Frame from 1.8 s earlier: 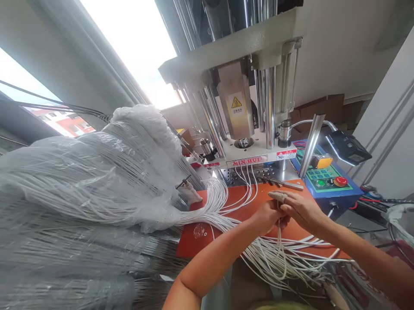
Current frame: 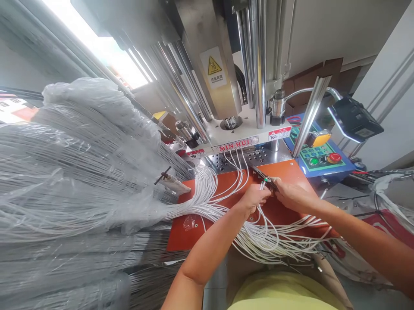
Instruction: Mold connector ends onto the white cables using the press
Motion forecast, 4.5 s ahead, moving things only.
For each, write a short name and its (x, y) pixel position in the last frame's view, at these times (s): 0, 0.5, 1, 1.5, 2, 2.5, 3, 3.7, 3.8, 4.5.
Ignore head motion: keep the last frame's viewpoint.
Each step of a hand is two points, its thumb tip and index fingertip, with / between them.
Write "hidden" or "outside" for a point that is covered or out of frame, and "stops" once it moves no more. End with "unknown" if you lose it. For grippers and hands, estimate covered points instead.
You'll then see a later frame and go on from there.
small bunch of white cables: (261, 200) (253, 194) (257, 198) (258, 201) (261, 201) (260, 200) (260, 196) (259, 197) (259, 196) (256, 198)
left hand: (276, 195)/(266, 194) (254, 179)/(254, 176) (265, 181)/(264, 183) (264, 189)/(265, 190) (264, 189)/(268, 189) (265, 187)/(267, 186) (260, 171)/(264, 167) (268, 178)/(266, 173) (268, 178)/(268, 175) (259, 184)/(260, 185)
right hand: (277, 193)/(274, 190) (268, 195)/(269, 186) stops

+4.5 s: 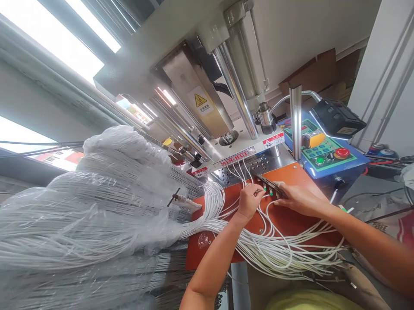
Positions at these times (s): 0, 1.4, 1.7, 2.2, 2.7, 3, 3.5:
left hand: (264, 192)/(265, 193) (254, 186)/(251, 187) (255, 189)/(253, 189) (259, 186)/(261, 186) (258, 185)/(261, 185) (260, 187)/(262, 187) (263, 187)/(264, 186)
right hand: (277, 202)/(276, 193) (276, 201)/(274, 191) (276, 201)/(275, 191) (276, 201)/(274, 192) (277, 200)/(276, 193) (280, 204)/(279, 196) (280, 204)/(286, 196)

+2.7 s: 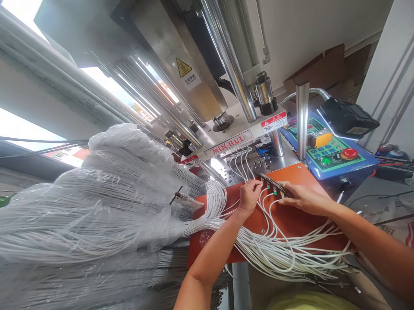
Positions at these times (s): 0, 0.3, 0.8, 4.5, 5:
metal connector jig bar: (277, 185) (275, 188) (274, 187) (285, 193) (285, 193)
metal connector jig bar: hidden hidden hidden (246, 155) (277, 164)
small bunch of white cables: (241, 165) (241, 165) (241, 165) (220, 169) (186, 181)
left hand: (261, 185)/(264, 185) (262, 187)/(265, 187) (266, 187)/(266, 186) (222, 177)/(224, 183) (181, 175)/(176, 182)
right hand: (280, 200)/(279, 194) (283, 205)/(282, 197) (283, 204)/(289, 197) (244, 150)/(249, 149) (291, 165)/(298, 165)

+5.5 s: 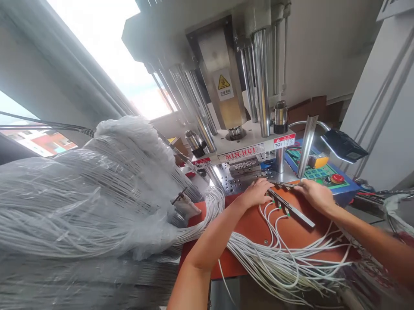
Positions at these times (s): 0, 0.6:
metal connector jig bar: (290, 208) (281, 205)
metal connector jig bar: (286, 185) (273, 185)
left hand: (273, 199)/(278, 188) (266, 205)/(269, 197)
right hand: (296, 187)/(302, 188) (284, 189)/(286, 189)

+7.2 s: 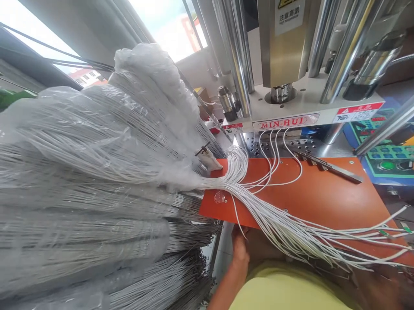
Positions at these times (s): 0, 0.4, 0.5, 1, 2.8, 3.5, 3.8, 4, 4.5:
metal connector jig bar: (327, 165) (327, 165) (327, 165) (327, 165) (327, 165) (327, 165) (327, 165) (324, 163) (319, 176)
small bunch of white cables: hidden hidden hidden hidden (316, 213) (310, 225) (301, 217) (294, 204) (301, 205)

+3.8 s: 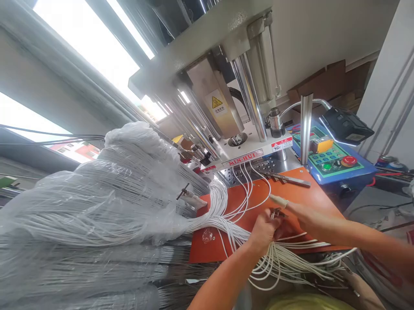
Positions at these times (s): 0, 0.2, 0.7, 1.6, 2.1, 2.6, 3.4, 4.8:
metal connector jig bar: (288, 179) (284, 177) (283, 188) stops
small bunch of white cables: (272, 231) (266, 220) (272, 220) (273, 219) (267, 216) (270, 220) (272, 221) (271, 212)
left hand: (285, 214)/(284, 216) (277, 206)/(273, 206) (282, 205)/(286, 205) (286, 203)/(287, 203) (274, 191)/(271, 186) (277, 200)/(280, 200) (278, 199)/(282, 197) (274, 193)/(276, 191)

